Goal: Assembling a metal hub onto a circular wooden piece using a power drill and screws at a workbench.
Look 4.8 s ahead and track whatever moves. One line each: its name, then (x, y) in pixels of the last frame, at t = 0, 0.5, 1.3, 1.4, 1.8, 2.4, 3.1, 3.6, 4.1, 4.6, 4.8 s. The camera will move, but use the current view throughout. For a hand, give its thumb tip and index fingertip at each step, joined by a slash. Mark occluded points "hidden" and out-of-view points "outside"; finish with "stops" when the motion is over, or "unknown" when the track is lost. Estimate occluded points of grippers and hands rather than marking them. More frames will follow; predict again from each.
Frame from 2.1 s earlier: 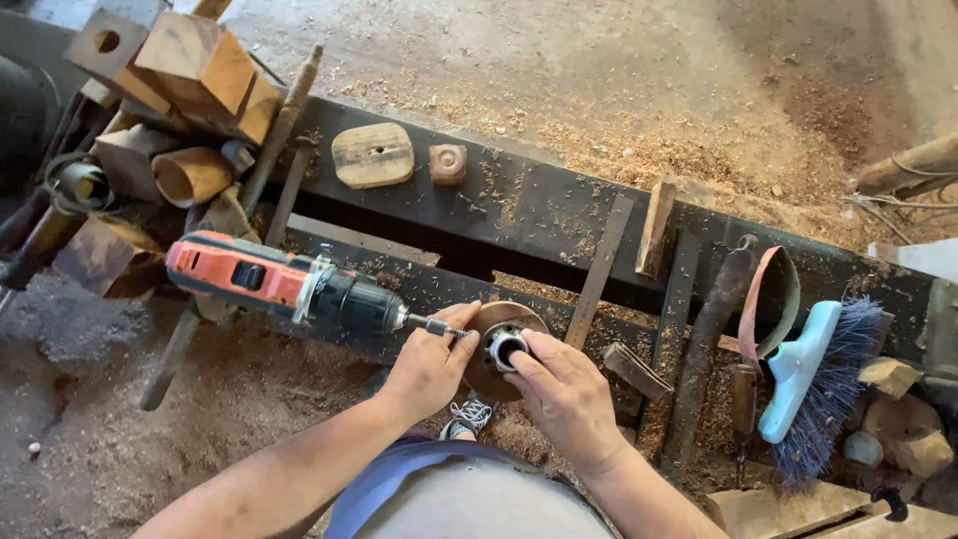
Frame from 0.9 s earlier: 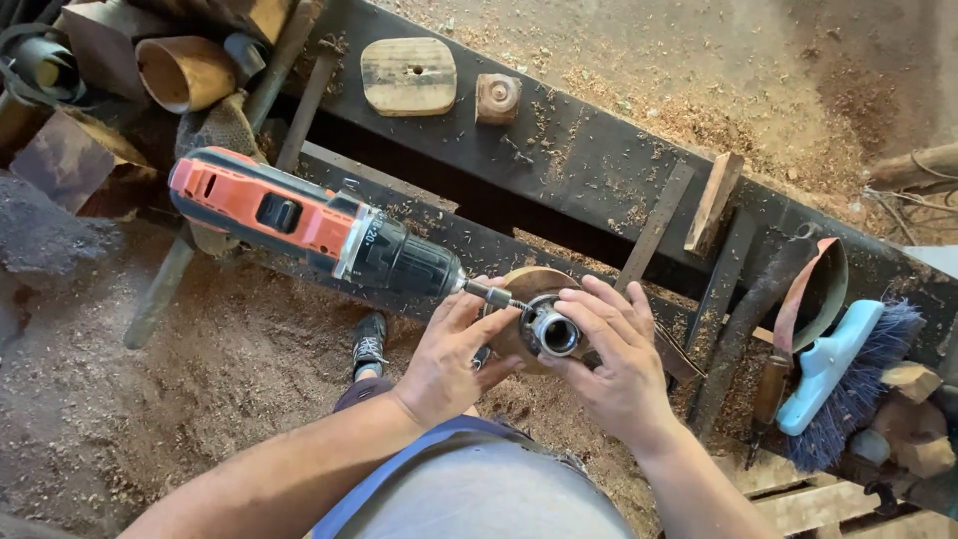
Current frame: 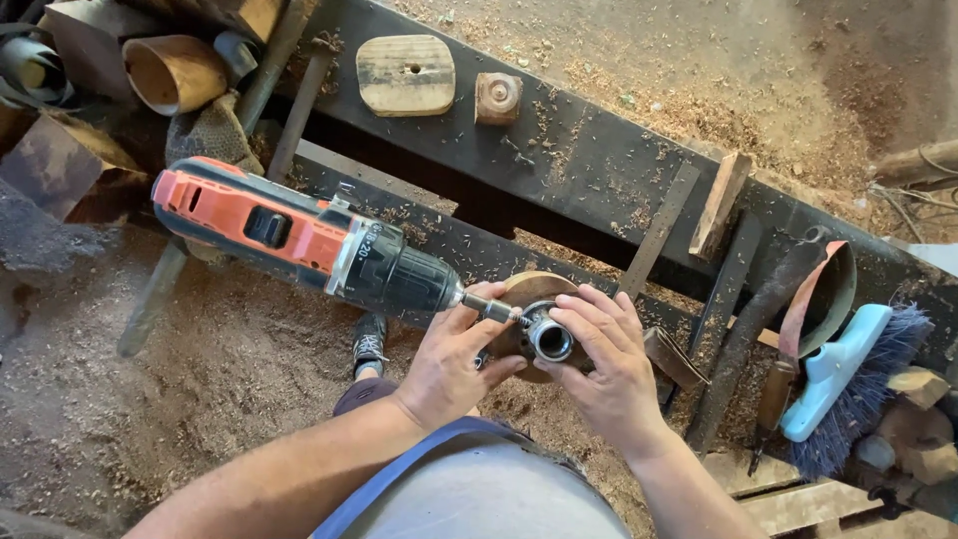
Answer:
round wooden disc: (536, 322) (535, 319) (532, 308) (531, 307) (531, 305) (530, 306) (529, 305) (562, 316) (591, 330) stops
metal hub: (549, 337) (550, 336) (546, 335) (546, 336) (546, 332) (543, 326) (543, 322) (564, 326) (582, 336) stops
left hand: (525, 360)/(520, 312) (524, 353)/(519, 309) (518, 347)/(513, 311) (519, 345)/(513, 310) (520, 343)/(511, 308) (517, 341)/(509, 302) (517, 342)/(510, 301) (542, 354)/(543, 295) (577, 361)/(591, 308) (568, 363)/(582, 312) (572, 362)/(584, 316)
right hand: (540, 359)/(554, 313) (540, 358)/(556, 311) (534, 351)/(558, 315) (535, 348)/(559, 318) (536, 347)/(558, 316) (533, 352)/(561, 307) (535, 355)/(561, 303) (576, 373)/(620, 327) (589, 401)/(598, 375) (581, 404)/(593, 370) (580, 402)/(586, 365)

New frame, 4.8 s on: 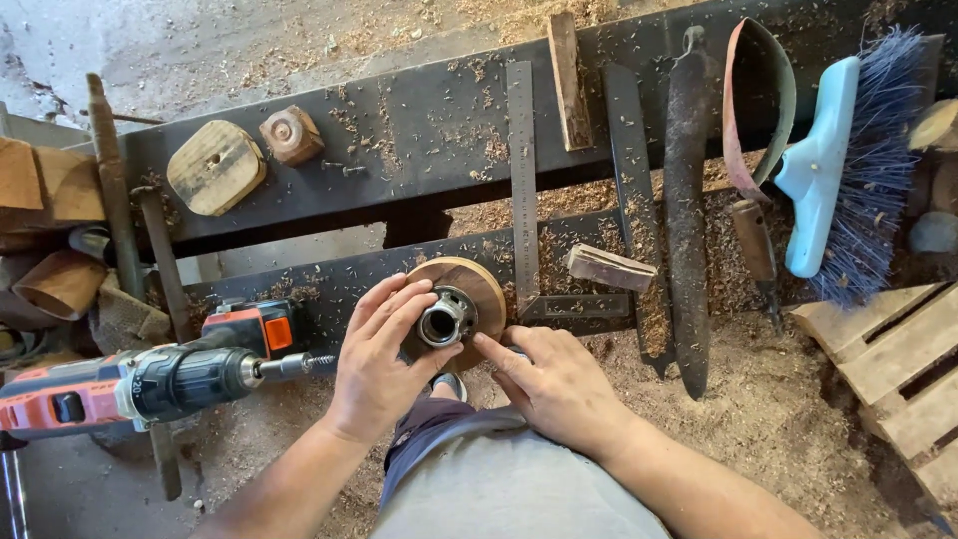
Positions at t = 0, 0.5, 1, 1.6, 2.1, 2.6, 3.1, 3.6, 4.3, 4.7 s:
orange and black cordless drill: (123, 389) (123, 389) (123, 389) (123, 389) (123, 389) (123, 389) (123, 389) (123, 389) (123, 389) (105, 401)
left hand: (458, 343)/(434, 298) (458, 345)/(434, 295) (458, 346)/(434, 296) (457, 346)/(433, 298) (459, 348)/(435, 298) (463, 347)/(436, 298) (473, 349)/(439, 299) (455, 365)/(414, 305) (185, 423)/(117, 371) (196, 392)/(174, 385)
right hand: (497, 372)/(477, 337) (507, 378)/(477, 340) (515, 378)/(475, 347) (511, 386)/(473, 364) (512, 386)/(475, 364) (512, 390)/(479, 364) (511, 387)/(479, 366) (512, 388)/(477, 367) (473, 390)/(478, 359) (434, 378)/(452, 319)

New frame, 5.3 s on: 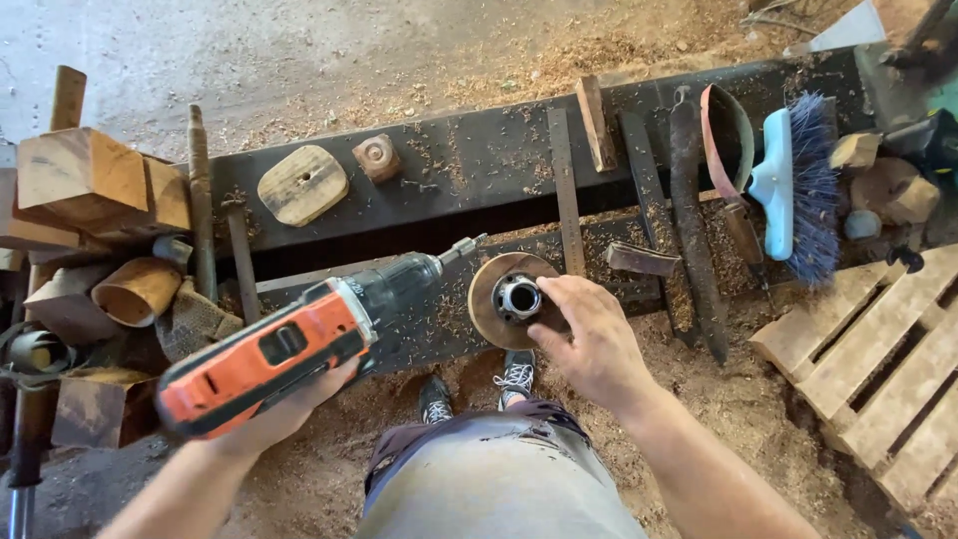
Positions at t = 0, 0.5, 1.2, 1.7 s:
orange and black cordless drill: (299, 344) (388, 350) (473, 325) (493, 319)
left hand: (355, 364)/(345, 352) (407, 394)/(414, 369) (467, 359)/(418, 354) (484, 355)/(443, 353)
right hand: (536, 330)/(544, 279) (529, 350)/(545, 275) stops

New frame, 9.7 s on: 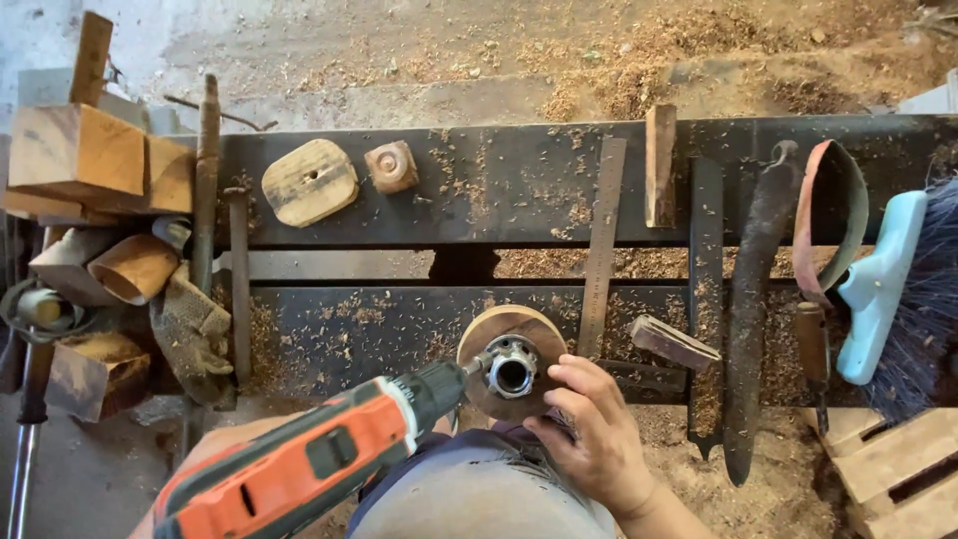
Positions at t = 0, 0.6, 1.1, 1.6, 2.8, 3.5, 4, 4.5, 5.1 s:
orange and black cordless drill: hidden (387, 401) (436, 384) (481, 377) (439, 372) hidden hidden (319, 498) outside
round wooden disc: (510, 359) (511, 365) (513, 356) (516, 358) (510, 372) (492, 373) (468, 375) stops
metal hub: (509, 370) (508, 376) (507, 378) (509, 382) (503, 381) (495, 380) (469, 384) stops
small dark screw: hidden hidden hidden hidden hidden hidden hidden (399, 262) outside
right hand: (527, 420)/(547, 394) (530, 429)/(549, 394) (505, 401)/(526, 355) (502, 414)/(538, 356) (500, 417)/(538, 351) (511, 385)/(517, 322) (407, 216)/(407, 195) (401, 270)/(404, 264) outside/(283, 530)

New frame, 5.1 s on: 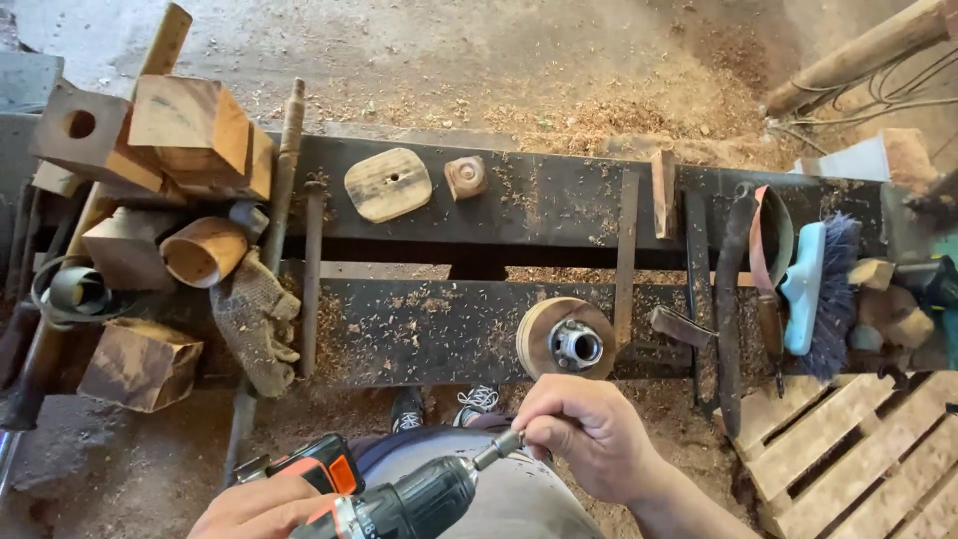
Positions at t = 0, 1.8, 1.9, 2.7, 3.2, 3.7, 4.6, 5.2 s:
orange and black cordless drill: (374, 506) hidden hidden (558, 402) (580, 376) (571, 371) (598, 398) (471, 438)
round wooden disc: (566, 343) (513, 344) (514, 347) (530, 351) (534, 359) (536, 359) (537, 348) (519, 345)
metal hub: (578, 346) (516, 344) (517, 346) (529, 345) hidden hidden hidden (530, 340)
right hand: (530, 427)/(515, 430) (557, 387)/(558, 357) (558, 386)/(558, 356) (555, 396)/(568, 340) (548, 400)/(566, 334) (540, 404)/(562, 329) (532, 405)/(559, 325) (522, 399)/(549, 324)

